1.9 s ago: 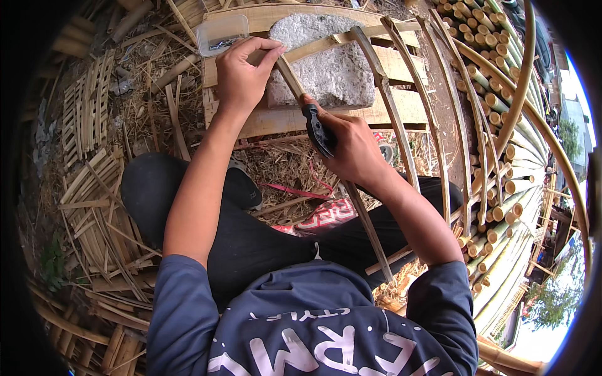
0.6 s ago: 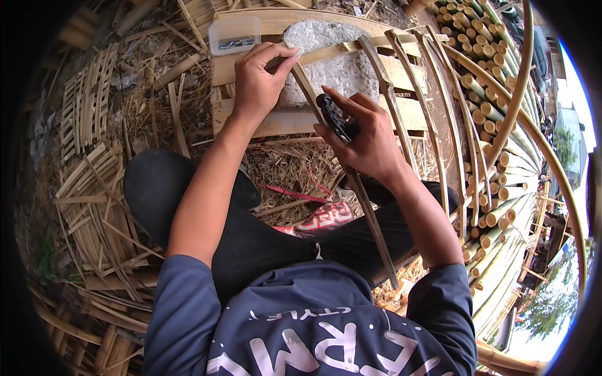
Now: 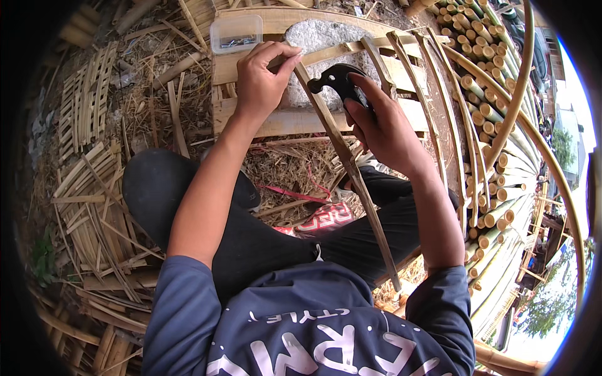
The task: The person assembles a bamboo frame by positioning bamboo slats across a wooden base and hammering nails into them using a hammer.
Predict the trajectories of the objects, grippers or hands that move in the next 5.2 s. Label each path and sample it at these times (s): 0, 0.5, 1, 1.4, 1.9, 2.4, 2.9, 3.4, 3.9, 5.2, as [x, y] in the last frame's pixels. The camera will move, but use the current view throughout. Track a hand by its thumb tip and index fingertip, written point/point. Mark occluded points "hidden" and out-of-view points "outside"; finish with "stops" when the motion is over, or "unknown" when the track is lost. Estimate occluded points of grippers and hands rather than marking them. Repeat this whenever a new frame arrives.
black claw hammer: [348, 88] [328, 54] [324, 52] [332, 35] [320, 46] [321, 51] [365, 36] [383, 38] [375, 52] [373, 51]
bamboo slat frame: [435, 136] [435, 136] [435, 136] [435, 136] [435, 136] [435, 136] [435, 136] [440, 129] [445, 129] [445, 136]
left hand: [299, 57]/[297, 51] [299, 57]/[290, 42] [301, 57]/[290, 44] [300, 58]/[290, 46] [301, 58]/[290, 45] [301, 56]/[289, 46] [302, 60]/[290, 47] [302, 59]/[289, 48] [301, 57]/[291, 46] [362, 159]/[331, 136]
right hand: [346, 109]/[349, 82] [334, 70]/[340, 52] [335, 69]/[335, 32] [334, 70]/[334, 30] [331, 67]/[332, 28] [328, 73]/[322, 35] [348, 59]/[371, 45] [372, 54]/[391, 54] [379, 62]/[389, 54] [374, 61]/[382, 49]

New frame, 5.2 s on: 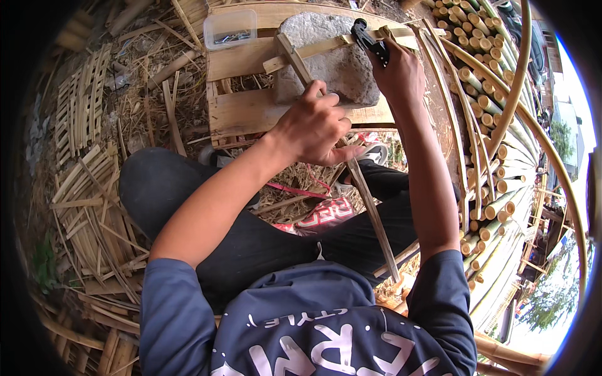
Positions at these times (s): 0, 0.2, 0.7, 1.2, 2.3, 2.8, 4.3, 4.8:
black claw hammer: [371, 43] [371, 42] [366, 42] [378, 44] [466, 245] [469, 250] [498, 249] [442, 149]
long bamboo slat: [350, 158] [353, 159] [355, 162] [351, 161] [352, 170] [352, 171] [350, 160] [351, 162]
bamboo slat frame: [446, 127] [450, 129] [453, 135] [460, 134] [448, 171] [449, 172] [428, 117] [428, 117]
left hand: [362, 152]/[330, 130] [361, 148]/[330, 129] [362, 145]/[333, 126] [360, 144]/[333, 127] [353, 138]/[326, 128] [353, 139]/[326, 128] [358, 148]/[326, 133] [359, 148]/[328, 132]
right hand: [371, 53]/[379, 41] [371, 53]/[379, 44] [362, 49]/[375, 45] [379, 52]/[387, 42] [473, 235]/[463, 235] [479, 239]/[470, 235] [498, 241]/[497, 237] [449, 163]/[452, 143]

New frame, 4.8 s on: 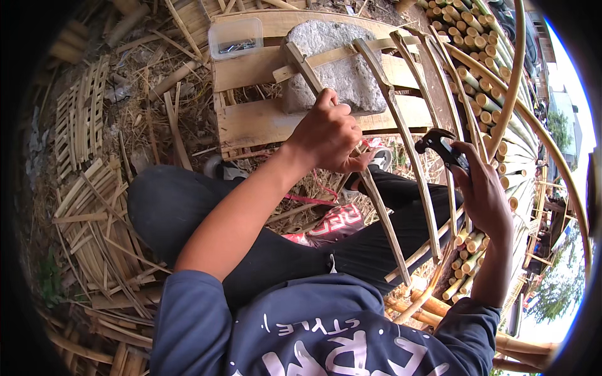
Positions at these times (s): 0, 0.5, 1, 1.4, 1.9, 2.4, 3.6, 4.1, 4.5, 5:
black claw hammer: [448, 152] [347, 60] [332, 55] [383, 29] [369, 14] [317, 26] [316, 26] [322, 36] [330, 34] [335, 34]
right hand: [455, 166]/[457, 146] [366, 84]/[365, 53] [355, 69]/[353, 31] [386, 53]/[389, 23] [359, 33]/[367, 30] [330, 38]/[324, 20] [310, 49]/[324, 49] [313, 58]/[314, 55] [315, 53]/[316, 52] [322, 51]/[317, 49]

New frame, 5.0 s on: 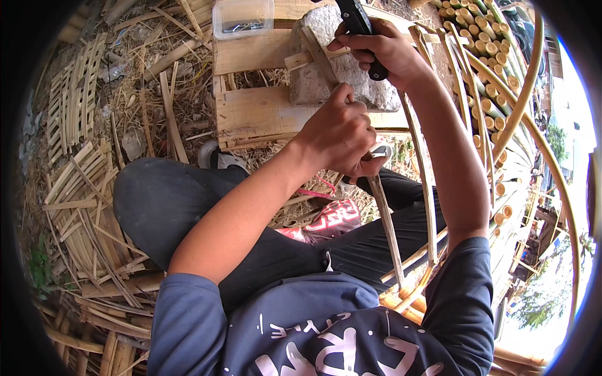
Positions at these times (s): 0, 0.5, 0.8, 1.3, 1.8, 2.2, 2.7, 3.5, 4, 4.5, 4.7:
black claw hammer: [357, 23] [349, 21] [340, 21] [333, 28] [326, 35] [329, 32] [328, 35] [338, 34] [340, 36] [362, 32] [355, 44]
left hand: [379, 160]/[355, 139] [380, 158]/[353, 140] [380, 158]/[352, 141] [379, 158]/[354, 137] [380, 162]/[367, 129] [384, 164]/[366, 136] [308, 79]/[314, 60] [329, 77]/[326, 47] [332, 75]/[326, 47] [329, 72]/[327, 41] [329, 72]/[326, 42]
right hand: [341, 40]/[336, 36] [323, 43]/[330, 42] [319, 43]/[332, 34] [318, 44]/[332, 35] [320, 48]/[332, 36] [319, 49]/[330, 38] [326, 53]/[328, 37] [337, 55]/[331, 36] [339, 54]/[342, 35] [369, 51]/[377, 27] [359, 59]/[370, 43]

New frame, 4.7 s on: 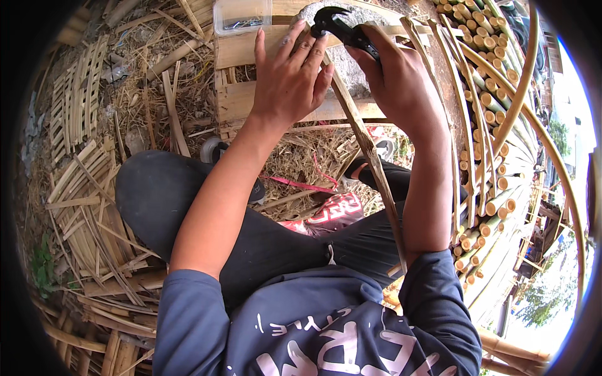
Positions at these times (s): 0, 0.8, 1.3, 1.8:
black claw hammer: [348, 33] [350, 21] [367, 23] [350, 31]
right hand: [353, 46]/[363, 32] [353, 41]/[362, 25] [350, 36]/[360, 13] [349, 40]/[361, 19]

